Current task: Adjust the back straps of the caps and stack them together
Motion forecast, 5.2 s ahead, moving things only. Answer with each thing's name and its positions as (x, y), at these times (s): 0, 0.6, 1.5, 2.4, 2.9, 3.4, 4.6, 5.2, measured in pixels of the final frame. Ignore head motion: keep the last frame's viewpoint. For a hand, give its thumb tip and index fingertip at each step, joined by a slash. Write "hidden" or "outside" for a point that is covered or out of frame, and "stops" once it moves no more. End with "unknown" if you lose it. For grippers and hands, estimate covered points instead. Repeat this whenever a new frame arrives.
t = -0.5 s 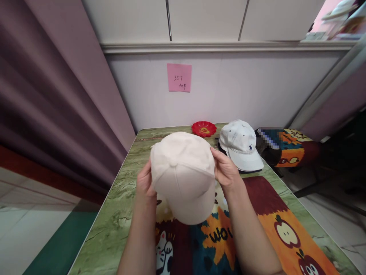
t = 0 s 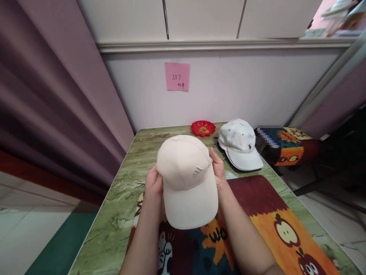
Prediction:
cream baseball cap: (186, 177) (186, 167) (188, 186) (187, 183) (185, 178) (155, 156) (242, 133) (241, 136)
left hand: (162, 156)/(165, 152) (158, 159)/(170, 149) (139, 174)/(163, 169) (157, 160)/(167, 154) (162, 160)/(171, 153) (129, 161)/(138, 149) (173, 158)/(176, 157) (175, 160)/(177, 159)
right hand: (207, 148)/(194, 147) (207, 149)/(191, 148) (216, 161)/(206, 161) (208, 152)/(200, 150) (207, 147)/(196, 146) (189, 155)/(180, 159) (261, 151)/(257, 150) (264, 155)/(267, 152)

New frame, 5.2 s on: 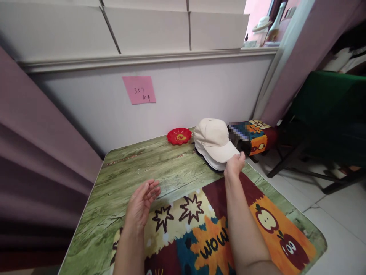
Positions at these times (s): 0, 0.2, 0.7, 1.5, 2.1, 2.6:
left hand: (151, 183)/(153, 181) (151, 184)/(153, 181) (155, 183)/(155, 181) (158, 188)/(138, 171) (159, 189)/(142, 171) (160, 192)/(138, 171)
right hand: (237, 153)/(239, 150) (236, 154)/(243, 151) (216, 154)/(226, 147) (172, 173)/(166, 151) (173, 172)/(168, 149) (180, 184)/(174, 160)

